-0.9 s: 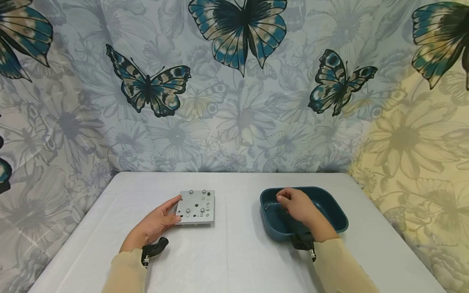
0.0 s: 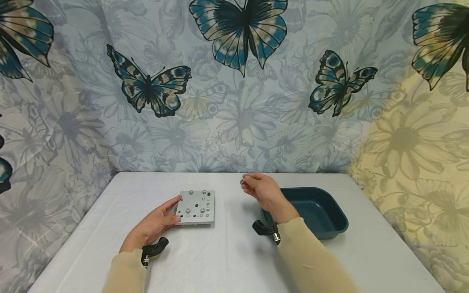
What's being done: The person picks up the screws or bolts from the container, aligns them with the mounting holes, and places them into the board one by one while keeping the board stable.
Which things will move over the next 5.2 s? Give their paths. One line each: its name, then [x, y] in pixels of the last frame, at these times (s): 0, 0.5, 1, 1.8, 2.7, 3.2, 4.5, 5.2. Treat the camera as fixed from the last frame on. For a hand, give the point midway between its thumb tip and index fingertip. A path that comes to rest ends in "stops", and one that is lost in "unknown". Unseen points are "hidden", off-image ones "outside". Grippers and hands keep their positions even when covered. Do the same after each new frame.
small silver bolt: [243, 181] [202, 198] [197, 202] stops
right hand: [250, 178] [207, 194] [202, 199] [200, 202] [273, 171] [277, 203] [273, 218] [277, 218]

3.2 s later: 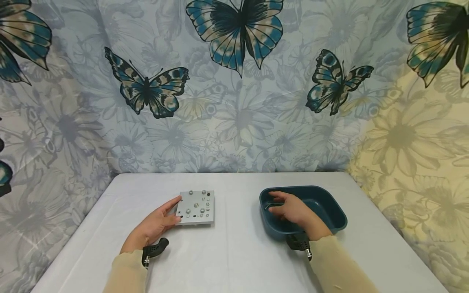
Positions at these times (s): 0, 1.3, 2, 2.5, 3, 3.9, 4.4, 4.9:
small silver bolt: [266, 206] [266, 206] [270, 211] [279, 200] [274, 189] [201, 205] [195, 212] [194, 214]
right hand: [276, 202] [272, 217] [276, 217] [285, 196] [282, 184] [208, 201] [202, 208] [200, 210]

